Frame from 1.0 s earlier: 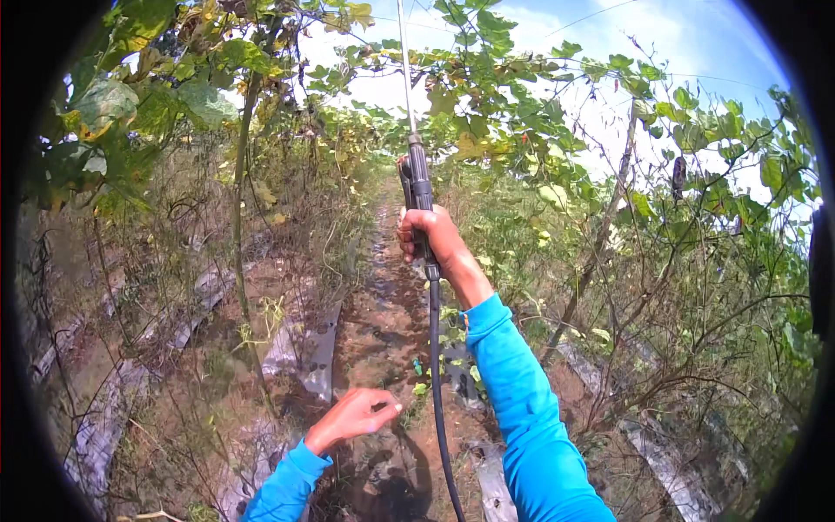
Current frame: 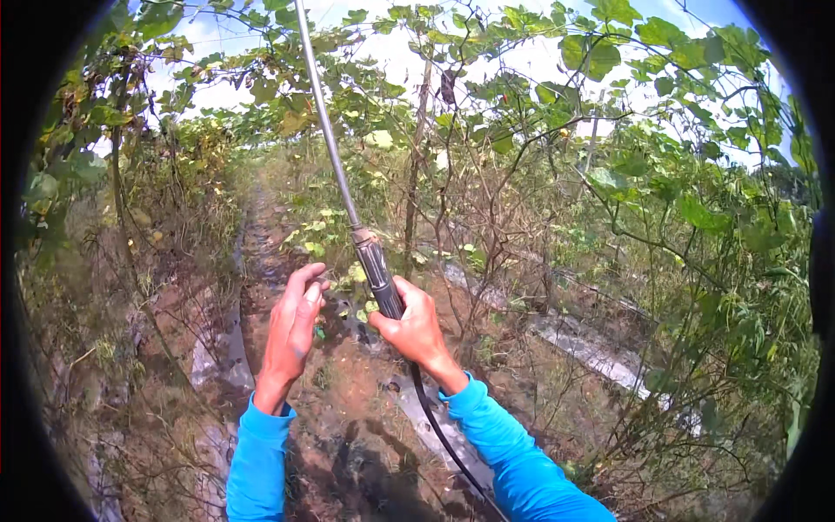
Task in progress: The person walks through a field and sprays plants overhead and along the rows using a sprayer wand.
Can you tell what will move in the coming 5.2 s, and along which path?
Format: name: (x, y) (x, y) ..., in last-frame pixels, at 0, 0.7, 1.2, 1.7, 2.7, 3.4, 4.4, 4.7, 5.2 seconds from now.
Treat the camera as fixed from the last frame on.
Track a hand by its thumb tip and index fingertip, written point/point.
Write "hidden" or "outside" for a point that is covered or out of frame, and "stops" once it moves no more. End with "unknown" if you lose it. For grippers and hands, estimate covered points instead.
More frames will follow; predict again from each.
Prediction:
sprayer wand with black handle: (373, 265) (623, 125) hidden hidden hidden hidden hidden hidden hidden
left hand: (335, 298)/(334, 278) outside/(572, 20) unknown
right hand: (377, 313)/(389, 301) (619, 494)/(532, 242) unknown

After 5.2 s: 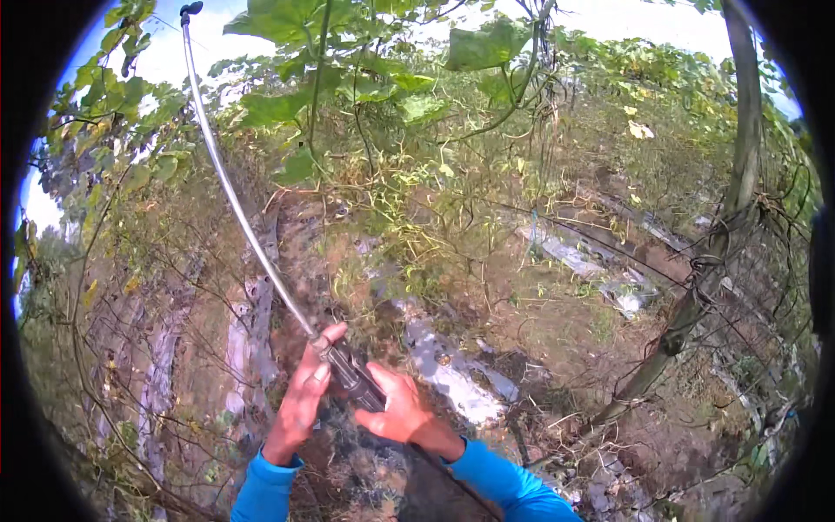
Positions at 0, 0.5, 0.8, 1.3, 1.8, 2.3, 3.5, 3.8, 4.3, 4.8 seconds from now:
sprayer wand with black handle: (342, 365) (479, 431) outside hidden hidden hidden hidden hidden hidden hidden
left hand: (333, 371)/(334, 333) (464, 432)/(469, 385) outside/(544, 503) unknown
right hand: (358, 409)/(354, 370) (481, 467)/(499, 425) outside unknown

